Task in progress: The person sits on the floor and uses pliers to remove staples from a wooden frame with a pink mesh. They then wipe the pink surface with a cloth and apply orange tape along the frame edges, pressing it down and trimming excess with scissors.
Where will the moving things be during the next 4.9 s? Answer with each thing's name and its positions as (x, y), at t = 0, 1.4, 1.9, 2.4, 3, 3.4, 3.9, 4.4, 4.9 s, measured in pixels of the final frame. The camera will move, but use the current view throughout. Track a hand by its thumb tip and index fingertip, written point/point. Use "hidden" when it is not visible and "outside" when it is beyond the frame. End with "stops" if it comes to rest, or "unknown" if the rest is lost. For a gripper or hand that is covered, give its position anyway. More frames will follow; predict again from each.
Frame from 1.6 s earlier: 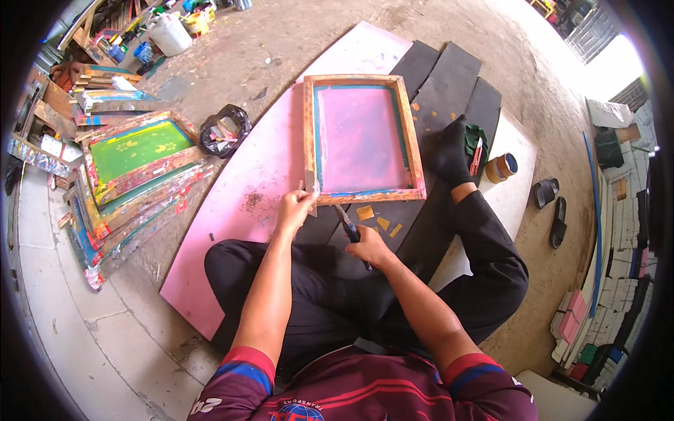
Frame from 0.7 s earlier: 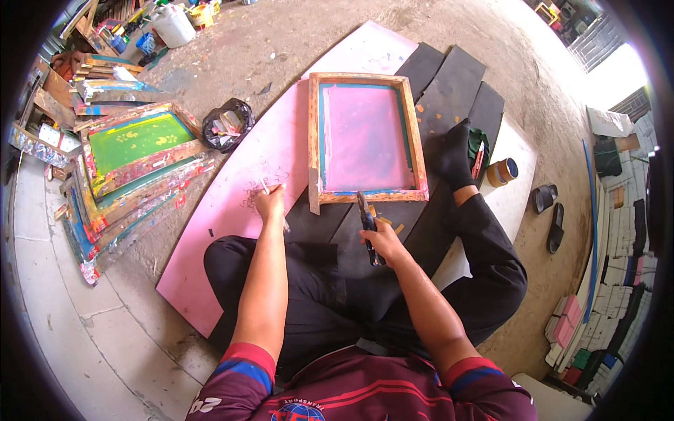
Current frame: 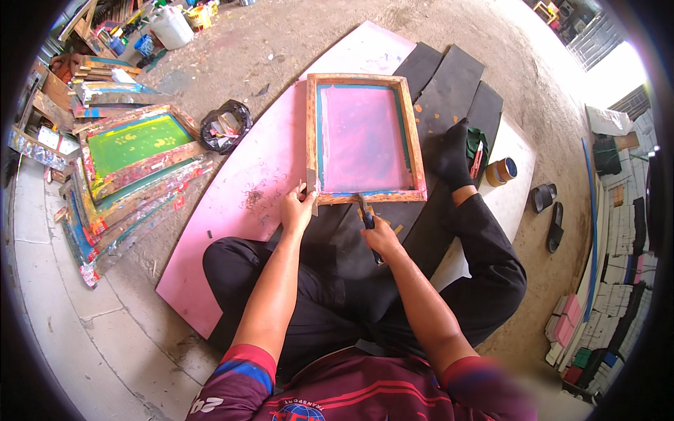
dark-handled pliers: (368, 219) (359, 224) (359, 224) (358, 223) (342, 226) (357, 223) (356, 221) (355, 222) (339, 227)
thin metal prying tool: (298, 196) (289, 198) (273, 199) (298, 197) (312, 207) (289, 198) (274, 199) (280, 200) (310, 201)
left hand: (314, 192)/(304, 185) (302, 183)/(297, 192) (283, 183)/(275, 194) (312, 189)/(304, 191) (331, 195)/(331, 195) (299, 185)/(297, 194) (280, 182)/(277, 195) (287, 184)/(284, 195) (326, 192)/(323, 199)
right hand: (362, 228)/(367, 225) (353, 227)/(352, 233) (350, 225)/(351, 234) (350, 226)/(351, 235) (338, 229)/(333, 234) (348, 228)/(352, 234) (349, 224)/(353, 227) (349, 223)/(348, 228) (334, 231)/(330, 231)

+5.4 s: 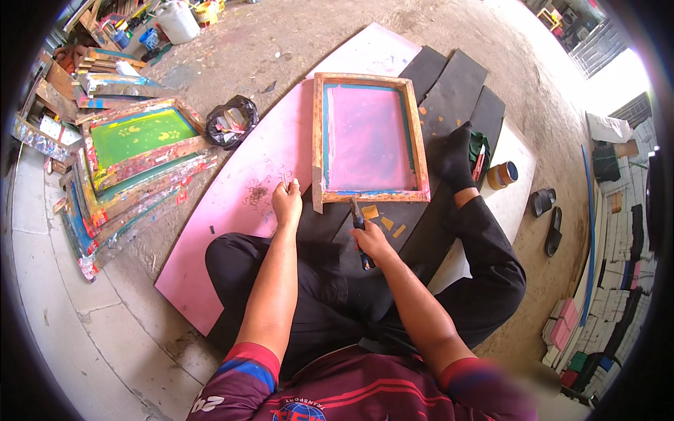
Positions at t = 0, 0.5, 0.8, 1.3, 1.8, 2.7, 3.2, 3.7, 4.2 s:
dark-handled pliers: (358, 223) (357, 222) (357, 222) (343, 226) (355, 220) (354, 217) (340, 223) (349, 226) (357, 221)
thin metal prying tool: (288, 194) (277, 195) (302, 193) (316, 200) (276, 196) (304, 193) (316, 197) (280, 193) (300, 194)
left hand: (295, 179)/(294, 191) (287, 179)/(281, 188) (317, 187)/(309, 185) (329, 194)/(327, 197) (285, 180)/(282, 190) (317, 189)/(311, 186) (327, 190)/(323, 192) (288, 177)/(282, 188) (314, 188)/(308, 189)
right hand: (352, 231)/(356, 233) (351, 226)/(357, 229) (351, 227)/(353, 229) (337, 238)/(337, 231) (348, 229)/(352, 227) (347, 223)/(350, 220) (334, 227)/(332, 225) (342, 230)/(343, 229) (352, 224)/(354, 225)

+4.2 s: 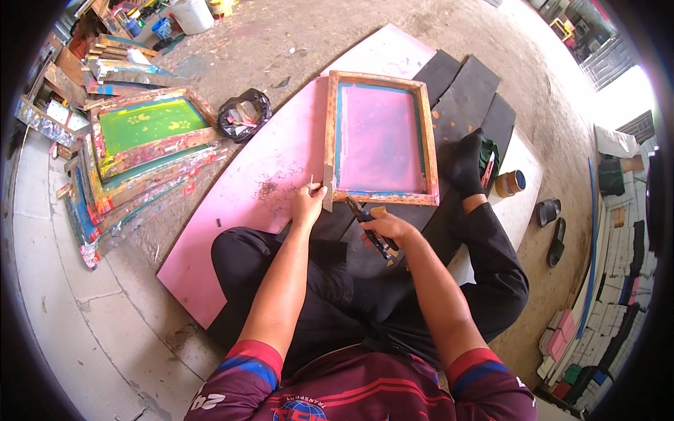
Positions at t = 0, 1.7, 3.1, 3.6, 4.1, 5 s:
dark-handled pliers: (365, 221) (355, 226) (350, 219) (351, 224) (345, 224) (359, 218)
thin metal prying tool: (310, 192) (311, 196) (322, 192) (281, 194) (288, 190) (308, 191)
left hand: (323, 186)/(318, 186) (324, 190)/(319, 189) (331, 186)/(327, 189) (285, 172)/(284, 186) (295, 176)/(295, 187) (321, 184)/(316, 190)
right hand: (361, 225)/(362, 225) (347, 232)/(356, 227) (344, 227)/(344, 226) (343, 231)/(346, 230) (336, 230)/(341, 232) (354, 225)/(356, 224)

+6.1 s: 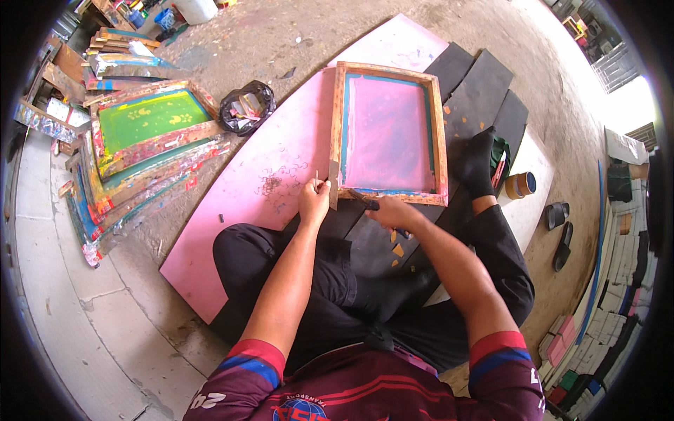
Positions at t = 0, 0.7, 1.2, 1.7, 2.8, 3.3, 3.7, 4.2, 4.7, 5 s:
dark-handled pliers: (372, 205) (371, 211) (359, 223) (364, 220) (354, 216) (354, 220) stops
thin metal prying tool: (315, 187) (312, 187) (324, 191) (277, 184) (319, 183) (320, 182) (320, 182) (325, 189) (302, 181) (304, 181)
left hand: (327, 181)/(323, 187) (327, 181)/(323, 185) (340, 186)/(338, 196) (286, 167)/(283, 176) (329, 181)/(327, 177) (331, 180)/(328, 177) (331, 181)/(327, 177) (339, 184)/(337, 185) (310, 172)/(309, 178) (311, 171)/(309, 178)
right hand: (367, 214)/(380, 217) (365, 217)/(376, 217) (354, 239)/(353, 229) (359, 232)/(359, 225) (345, 223)/(352, 224) (349, 223)/(349, 232) (349, 221)/(348, 223) (351, 223)/(346, 220) (349, 220)/(353, 222) (346, 216)/(351, 223)

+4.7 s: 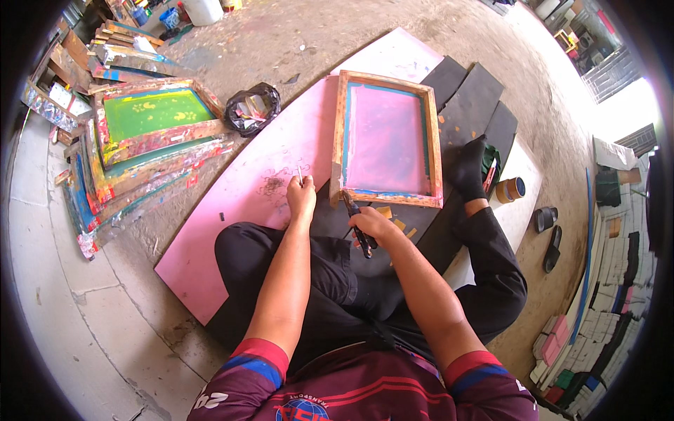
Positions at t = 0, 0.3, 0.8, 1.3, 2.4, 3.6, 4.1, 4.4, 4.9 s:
dark-handled pliers: (356, 219) (356, 223) (355, 223) (352, 217) (362, 226) (380, 233) stops
thin metal prying tool: (301, 184) (303, 184) (294, 185) (280, 187) (282, 198) (316, 195) (316, 195) (319, 194) (259, 168)
left hand: (309, 175)/(308, 182) (310, 174)/(308, 181) (298, 175)/(296, 183) (284, 174)/(281, 181) (282, 170)/(284, 181) (333, 193)/(319, 182) (331, 193)/(318, 183) (334, 192)/(321, 183) (266, 167)/(264, 172)
right hand: (348, 220)/(352, 224) (346, 217)/(350, 225) (347, 216)/(349, 222) (350, 222)/(342, 215) (361, 242)/(360, 214) (371, 199)/(376, 197) (409, 201)/(411, 200) (433, 201)/(434, 202) (328, 184)/(325, 178)

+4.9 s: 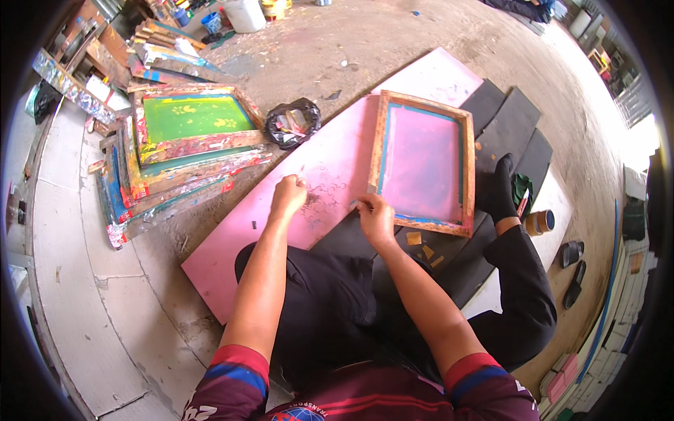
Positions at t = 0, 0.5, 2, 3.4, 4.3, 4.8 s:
thin metal prying tool: (295, 182) (266, 178) (281, 180) stops
left hand: (301, 181)/(299, 186) (269, 172)/(271, 174) (284, 173)/(285, 180) (286, 177)/(286, 188) stops
right hand: (362, 204)/(360, 199) (289, 202)/(287, 180) (319, 258)/(312, 234) (319, 263)/(312, 235) (317, 231)/(322, 202) (315, 204)/(332, 181)

